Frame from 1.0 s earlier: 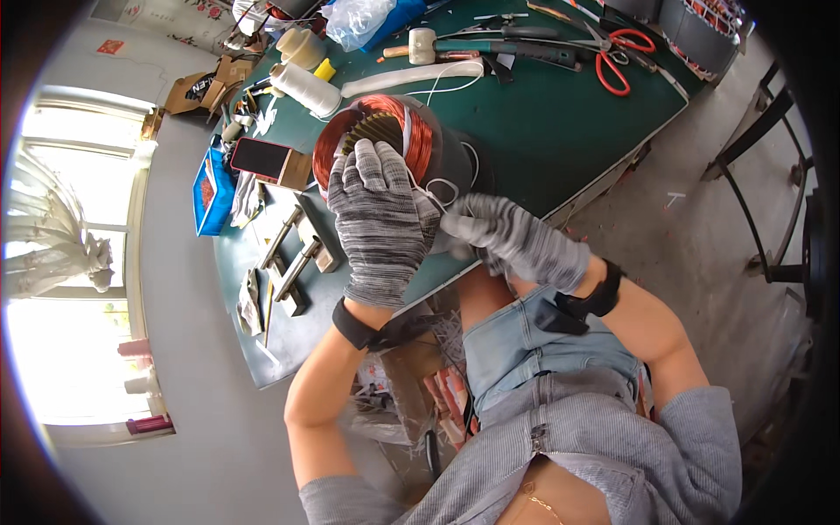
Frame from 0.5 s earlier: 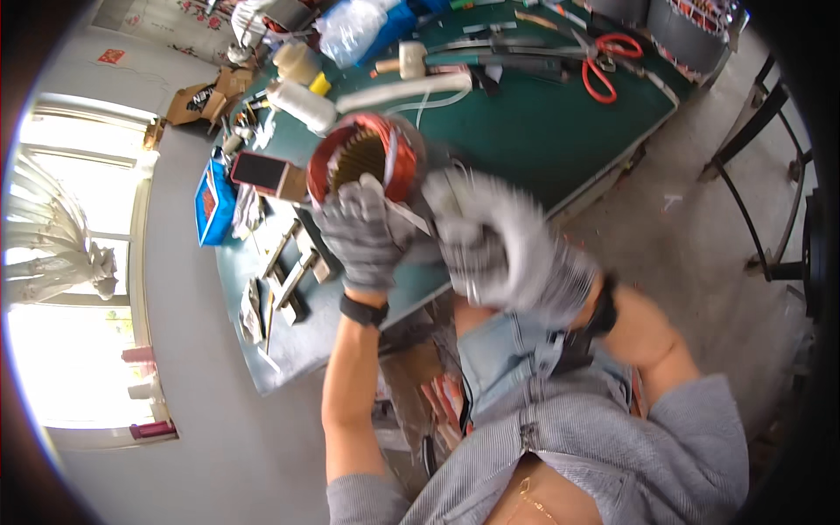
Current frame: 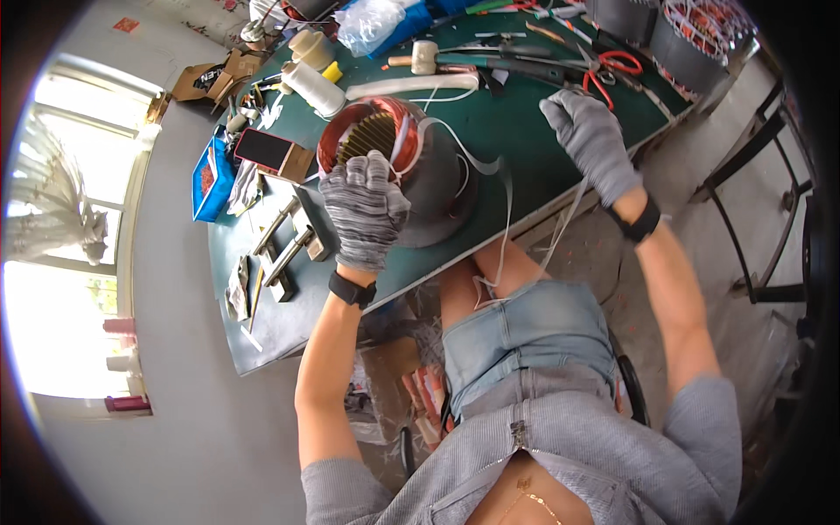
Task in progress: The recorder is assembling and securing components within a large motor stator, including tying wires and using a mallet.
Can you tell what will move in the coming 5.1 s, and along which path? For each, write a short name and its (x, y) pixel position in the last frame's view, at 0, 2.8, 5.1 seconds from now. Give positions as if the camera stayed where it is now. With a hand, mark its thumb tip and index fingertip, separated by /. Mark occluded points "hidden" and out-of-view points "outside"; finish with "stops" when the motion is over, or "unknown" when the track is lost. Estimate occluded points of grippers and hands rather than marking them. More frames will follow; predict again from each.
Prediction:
white lacing cord: (504, 184) (518, 161) (491, 201)
lacing hook tool: hidden (593, 52) (505, 160)
right hand: (539, 130)/(538, 111) (547, 97)/(545, 77) (482, 208)/(486, 182)

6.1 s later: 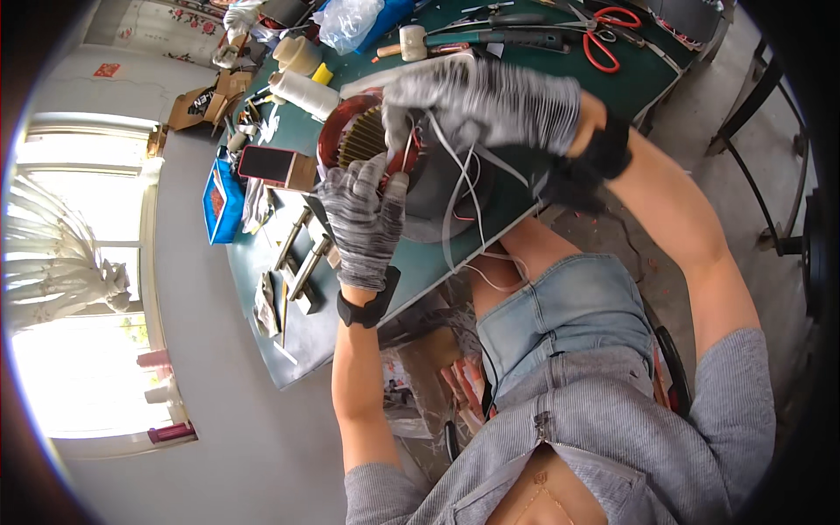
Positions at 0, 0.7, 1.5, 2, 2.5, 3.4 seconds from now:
motor stator with copper windings: (396, 160) (393, 158) (392, 159) (387, 171) (412, 172) (388, 164)
white lacing cord: (457, 190) (433, 171) (564, 220) (467, 209) (493, 192) (450, 259)
left hand: (399, 176)/(388, 155) (402, 181)/(371, 137) (408, 174)/(389, 150) (394, 196)/(379, 174) (393, 189)/(377, 155) (403, 187)/(379, 165)
right hand: (436, 110)/(404, 90) (455, 169)/(438, 146) (703, 265)/(696, 250) (539, 233)/(535, 253) (339, 97)/(306, 78) (463, 174)/(443, 189)

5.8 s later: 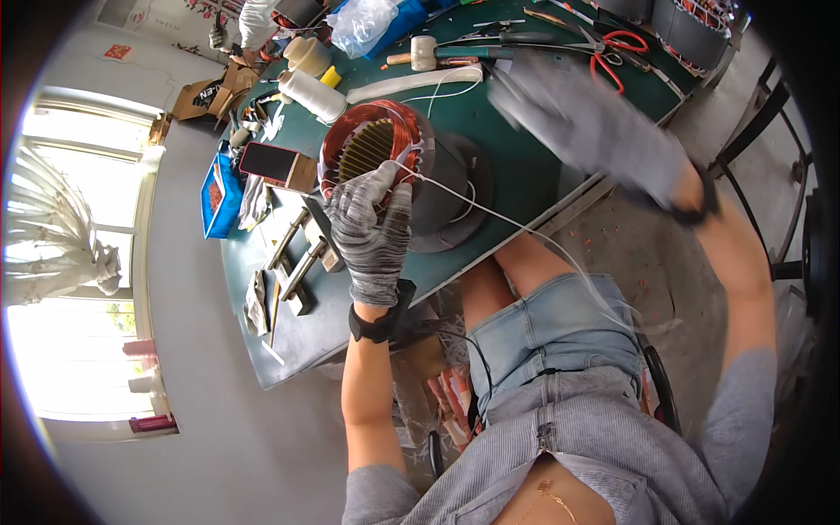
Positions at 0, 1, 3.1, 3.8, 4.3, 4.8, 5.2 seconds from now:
motor stator with copper windings: (399, 171) (387, 160) (400, 168) (400, 168) (383, 161) (401, 170) (393, 170)
white lacing cord: (538, 236) (398, 231) (565, 237) (436, 201) (488, 286) (475, 197) (412, 196)
left hand: (402, 190)/(390, 171) (391, 203)/(373, 189) (401, 193)/(382, 171) (398, 186)/(397, 176) (403, 199)/(398, 188) (397, 192)/(370, 145) (390, 198)/(380, 163)
right hand: (519, 119)/(505, 94) (411, 205)/(379, 160) (725, 337)/(728, 321) (460, 226)/(447, 221) (439, 206)/(396, 152) (478, 95)/(446, 85) (438, 192)/(402, 144)

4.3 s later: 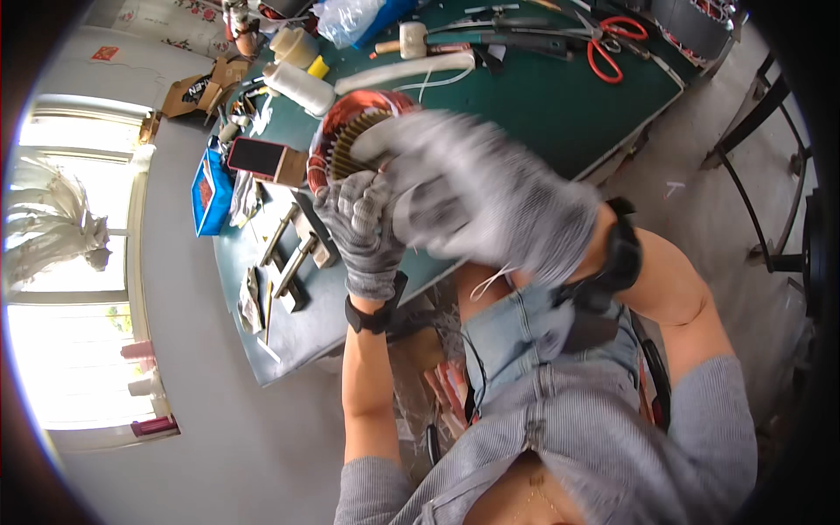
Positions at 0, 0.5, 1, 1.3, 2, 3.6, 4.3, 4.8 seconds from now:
motor stator with copper windings: (374, 151) (393, 160) (386, 161) (391, 162) (386, 165) (394, 152) (390, 172) (389, 156)
white lacing cord: (486, 282) (471, 187) (405, 187) (445, 203) (445, 202) (581, 195) (459, 213) (423, 197)
lacing hook tool: hidden hidden (442, 145) (450, 164) (490, 174) hidden hidden hidden
left hand: (396, 191)/(391, 179) (390, 183)/(360, 135) (382, 189)/(371, 153) (382, 185)/(374, 154) (388, 185)/(382, 144) (383, 186)/(365, 144) (393, 188)/(401, 181) (402, 188)/(398, 181)
right hand: (433, 198)/(386, 142) (473, 81)/(440, 71) (432, 182)/(394, 134) (444, 179)/(443, 151) (467, 208)/(474, 205) (735, 298)/(738, 280) (335, 110)/(314, 93) (447, 215)/(453, 228)

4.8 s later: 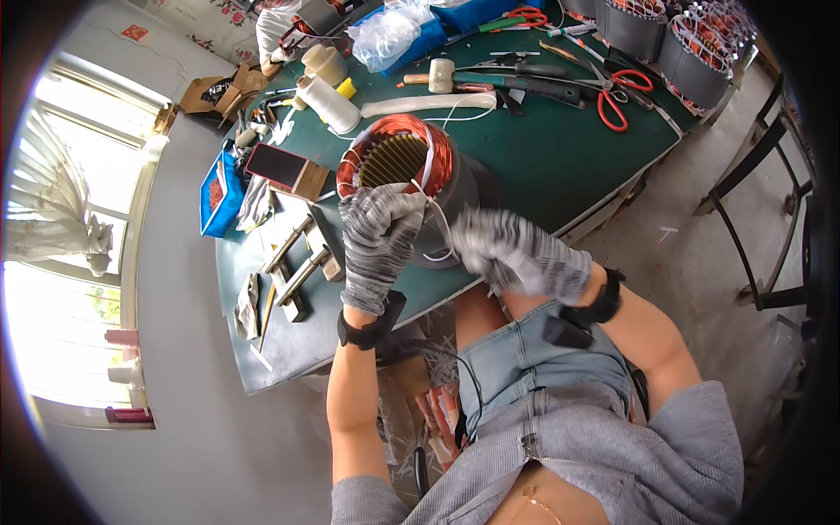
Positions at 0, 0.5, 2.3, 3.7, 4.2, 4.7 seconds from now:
white lacing cord: (441, 220) (439, 215) (471, 247) (472, 202) (520, 255) (497, 235)
left hand: (420, 211)/(418, 204) (414, 212)/(414, 204) (418, 214)/(401, 183) (415, 204)/(372, 160) (401, 218)/(392, 196) (397, 221)/(395, 198)
right hand: (465, 236)/(467, 250) (460, 235)/(451, 224) (468, 166)/(435, 135) (534, 232)/(519, 212) (678, 314)/(668, 307) (497, 112)/(474, 88)

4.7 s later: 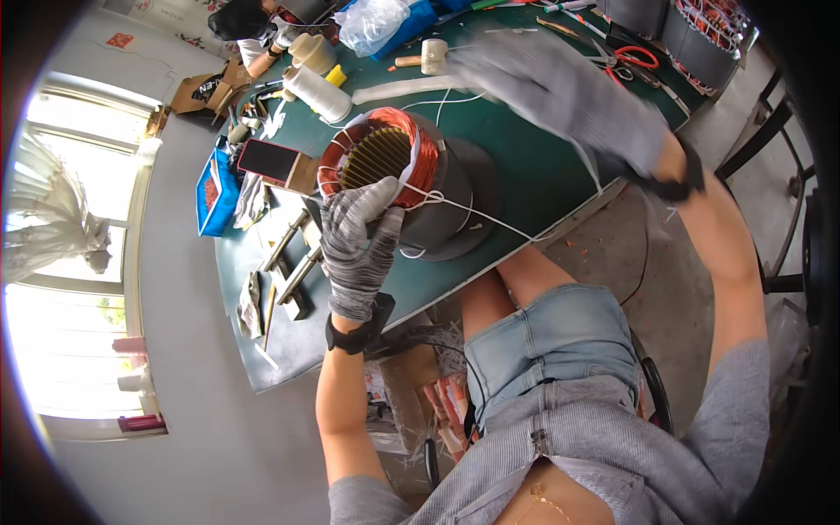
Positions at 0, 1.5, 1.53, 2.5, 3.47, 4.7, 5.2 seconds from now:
motor stator with copper windings: (398, 179) (408, 172) (409, 172) (393, 180) (412, 168) (416, 169) (408, 171)
white lacing cord: (505, 226) (484, 252) (482, 258) (436, 208) (551, 247) (506, 217) (448, 181)
left hand: (397, 212)/(394, 188) (405, 201)/(393, 171) (407, 200)/(396, 170) (397, 211)/(355, 151) (415, 200)/(403, 170) (402, 193)/(398, 173) (416, 193)/(403, 171)
right hand: (503, 91)/(476, 65) (471, 165)/(452, 188) (468, 150)/(446, 175) (468, 221)/(453, 190) (708, 285)/(707, 271) (454, 139)/(429, 149) (464, 193)/(431, 151)

